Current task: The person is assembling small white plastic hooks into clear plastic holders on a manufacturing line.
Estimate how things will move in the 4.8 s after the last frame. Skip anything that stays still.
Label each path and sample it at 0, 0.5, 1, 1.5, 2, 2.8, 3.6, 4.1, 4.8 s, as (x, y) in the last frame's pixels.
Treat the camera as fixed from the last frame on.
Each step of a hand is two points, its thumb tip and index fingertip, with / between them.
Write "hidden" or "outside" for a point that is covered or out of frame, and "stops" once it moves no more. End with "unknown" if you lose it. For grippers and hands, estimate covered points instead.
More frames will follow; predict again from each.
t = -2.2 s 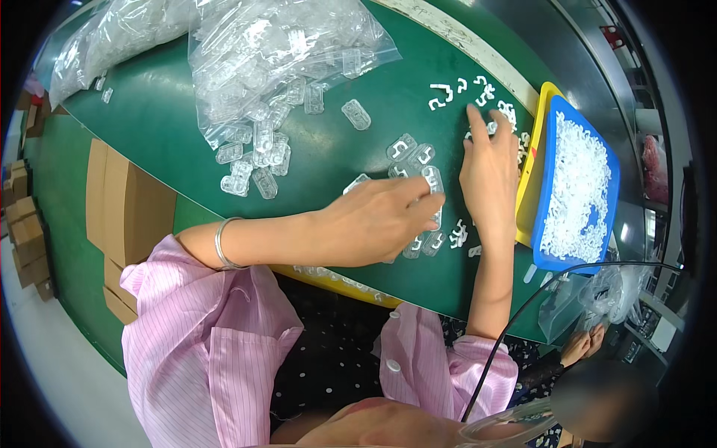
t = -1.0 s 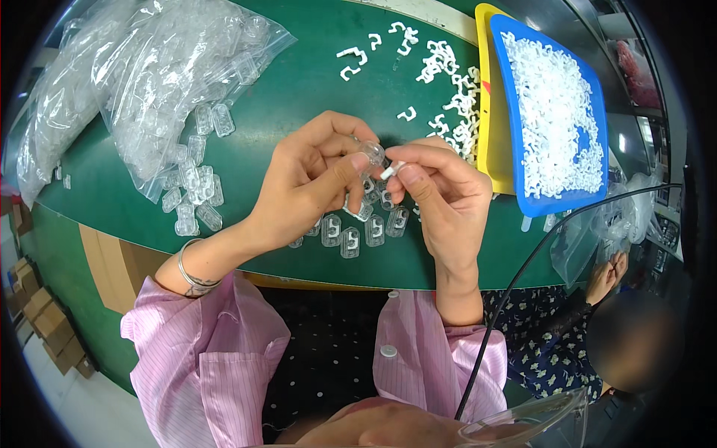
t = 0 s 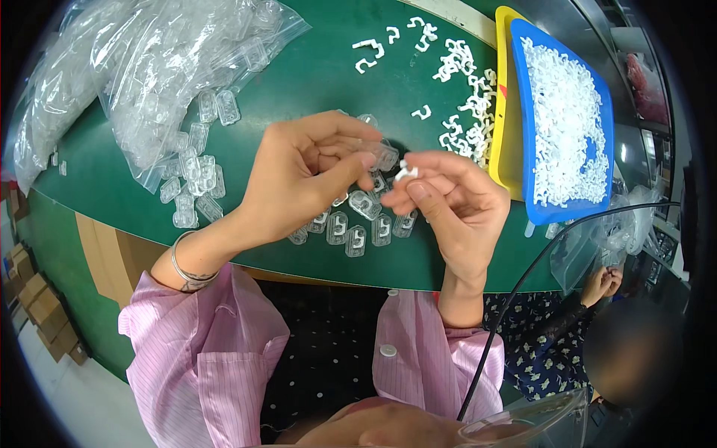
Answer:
clear plastic holder: (380, 156) (384, 168) (382, 172) (380, 194) hidden hidden hidden hidden hidden
white plastic hook: (406, 171) (382, 171) (383, 168) (377, 196) hidden hidden hidden hidden hidden
clear plastic holder: (227, 106) (227, 106) (227, 106) (227, 106) (227, 106) (381, 199) (386, 155) (387, 168) (384, 167)
white plastic hook: (421, 112) (421, 112) (421, 112) (421, 112) (421, 106) (403, 193) (412, 165) (391, 171) (388, 172)
left hand: (363, 158)/(379, 133) (367, 173)/(391, 149) (372, 172)/(389, 153) (378, 200)/(391, 178) (317, 182)/(318, 156) (366, 191)/(401, 174) (378, 160)/(392, 135) (379, 171)/(392, 156) (379, 174)/(400, 150)
right hand: (418, 173)/(411, 156) (400, 169)/(404, 165) (385, 174)/(399, 169) (389, 181)/(400, 185) (436, 111)/(431, 104) (414, 192)/(401, 175) (413, 175)/(421, 157) (399, 176)/(407, 171) (391, 171)/(401, 161)

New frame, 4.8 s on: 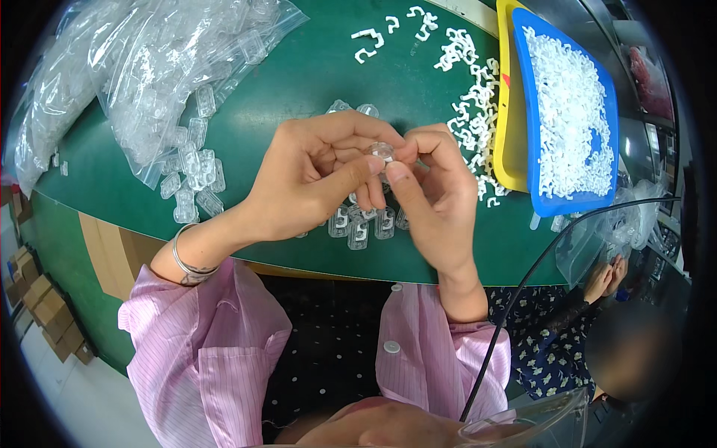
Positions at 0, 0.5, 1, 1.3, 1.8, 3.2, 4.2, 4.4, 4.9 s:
clear plastic holder: (382, 157) (369, 176) hidden hidden hidden hidden hidden hidden hidden
white plastic hook: (387, 161) (370, 179) hidden hidden hidden hidden hidden hidden hidden
clear plastic holder: (205, 100) (205, 100) (246, 92) (281, 88) (377, 143) (380, 198) hidden hidden hidden
white plastic hook: hidden hidden (455, 116) (432, 135) (441, 143) (382, 197) hidden hidden hidden
clear plastic holder: hidden hidden hidden hidden (193, 134) (193, 134) (185, 138) (284, 141) (388, 159)
white plastic hook: hidden hidden hidden hidden hidden hidden (449, 104) (433, 139) (412, 162)
left hand: (376, 164)/(398, 139) (359, 198)/(370, 183) (204, 112)/(203, 106) (269, 102)/(273, 70) (371, 139)/(384, 125) (380, 207)/(386, 197) (197, 141)/(191, 136) (278, 131)/(300, 103) (378, 166)/(407, 136)
right hand: (390, 161)/(399, 151) (461, 142)/(461, 110) (458, 127)/(459, 120) (434, 143)/(429, 131) (441, 156)/(440, 143) (405, 197)/(404, 190) (458, 108)/(455, 97) (437, 144)/(429, 121) (414, 163)/(411, 146)

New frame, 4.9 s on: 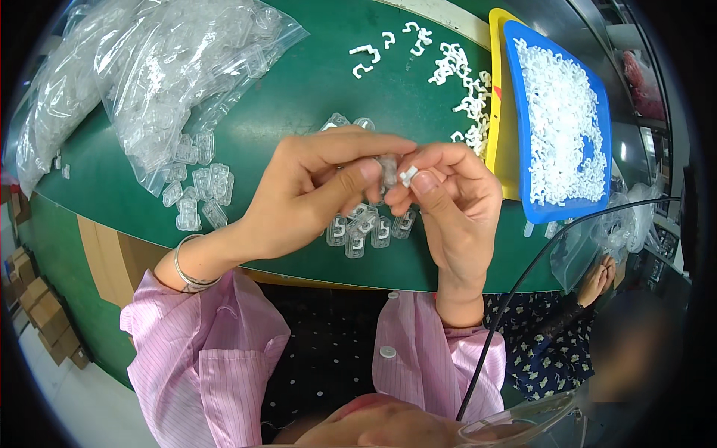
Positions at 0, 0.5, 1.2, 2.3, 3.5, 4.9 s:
clear plastic holder: (387, 171) (387, 173) (375, 166) (379, 164) (374, 173) (274, 121)
white plastic hook: (409, 175) (445, 154) (397, 178) (381, 166) (380, 172) (277, 120)
left hand: (377, 178)/(405, 150) (367, 169)/(397, 133) (364, 156)/(386, 140) (358, 165)/(385, 150) (372, 171)/(389, 165) (262, 113)/(261, 92)
right hand: (411, 176)/(409, 160) (451, 167)/(445, 137) (401, 194)/(403, 169) (390, 171)/(396, 156) (382, 176)/(388, 167) (446, 151)/(443, 144)

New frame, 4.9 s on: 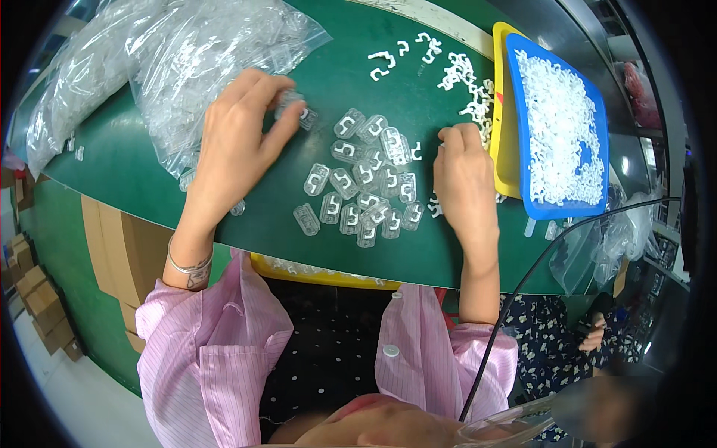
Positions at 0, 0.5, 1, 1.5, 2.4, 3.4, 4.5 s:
pile of assembled hook holders: (366, 179) (366, 179) (366, 179) (366, 179) (366, 179) (356, 173) (322, 193)
clear plastic holder: hidden (378, 137) (375, 161) (372, 157) (391, 168) hidden hidden
white plastic hook: hidden (447, 150) (404, 167) (401, 160) (392, 169) hidden hidden
left hand: (289, 105)/(288, 87) (385, 149)/(396, 126) (393, 169)/(394, 168) (390, 163)/(390, 161) (382, 177)/(405, 155) (348, 186)/(343, 128) (304, 243)/(294, 225)
right hand: (452, 152)/(450, 145) (452, 152)/(445, 140) (403, 176)/(407, 149) (407, 172)/(417, 147) (399, 177)/(405, 170) (338, 211)/(350, 145) (311, 243)/(291, 189)

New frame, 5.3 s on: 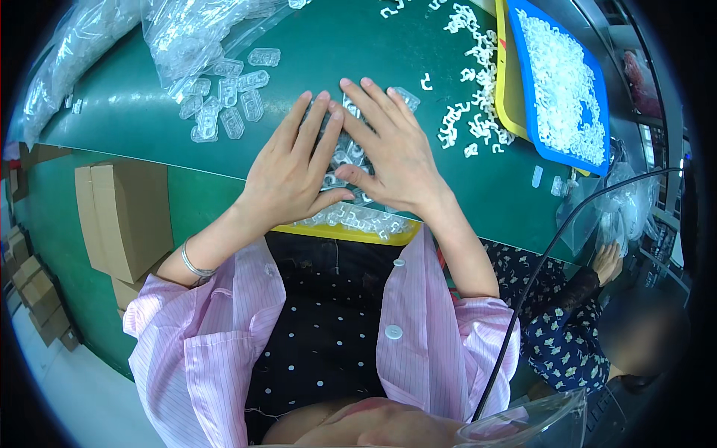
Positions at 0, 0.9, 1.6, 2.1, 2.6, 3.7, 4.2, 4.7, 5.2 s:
yellow tray of assembled holders: (347, 222) (322, 211) (339, 215) (343, 213) (335, 202) (289, 207) (328, 210) (328, 216) (328, 216)
pile of assembled hook holders: (347, 151) (338, 177) hidden hidden hidden hidden hidden hidden hidden
clear plastic holder: (264, 56) (264, 56) (264, 56) (264, 56) (264, 56) (264, 56) (264, 56) (264, 56) (327, 53)
left hand: (355, 192)/(339, 113) (290, 215)/(295, 207) (312, 214)/(339, 212) (336, 184)/(366, 170) (255, 168)/(238, 155) (222, 199)/(233, 199) (258, 180)/(260, 181) (230, 199)/(230, 193) (271, 57)/(277, 46)
right hand: (333, 169)/(339, 107) (333, 205)/(320, 184) (373, 229)/(378, 224) (380, 252)/(386, 255) (429, 193)/(428, 184) (308, 220)/(295, 189) (323, 224)/(309, 201) (424, 96)/(419, 76) (419, 87)/(418, 76)

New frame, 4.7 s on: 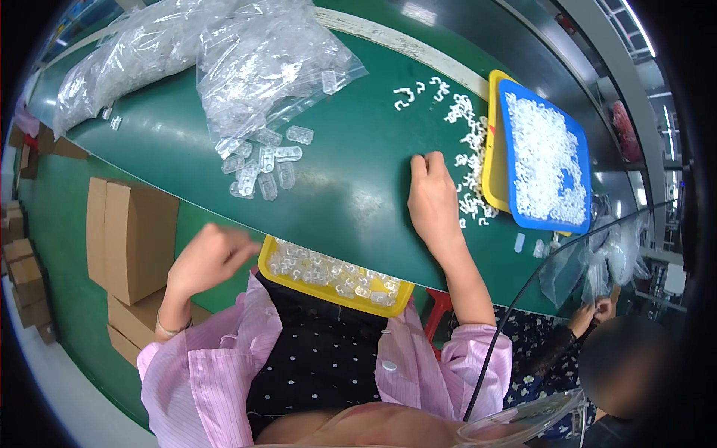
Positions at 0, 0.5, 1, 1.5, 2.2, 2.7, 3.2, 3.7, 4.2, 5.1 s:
clear plastic holder: (299, 134) (350, 144) (414, 159) (409, 159) (406, 164) (383, 203) (374, 203) stops
white plastic hook: (428, 166) (431, 166) (434, 167) (433, 166) (409, 172) (382, 205) stops
clear plastic holder: (288, 153) (288, 153) (288, 153) (288, 153) (288, 153) (288, 153) (335, 149) (391, 146) (397, 155) (404, 163)
white plastic hook: hidden hidden hidden hidden hidden hidden hidden (430, 142) (430, 158) (407, 168)
left hand: (254, 253)/(253, 248) (301, 137)/(306, 127) (410, 174)/(431, 148) (397, 144)/(414, 154) (407, 167)/(416, 169) (383, 218)/(380, 208) (286, 167)/(289, 148) (391, 128)/(406, 143) (396, 151)/(402, 151) (398, 160)/(414, 160)
right hand: (422, 179)/(419, 163) (418, 173)/(418, 164) (438, 172)/(434, 159) (440, 168)/(437, 151) (412, 171)/(422, 165) (426, 140)/(426, 132) (399, 137)/(398, 118) (431, 141)/(430, 135) (435, 160)/(428, 149) (410, 189)/(415, 173)

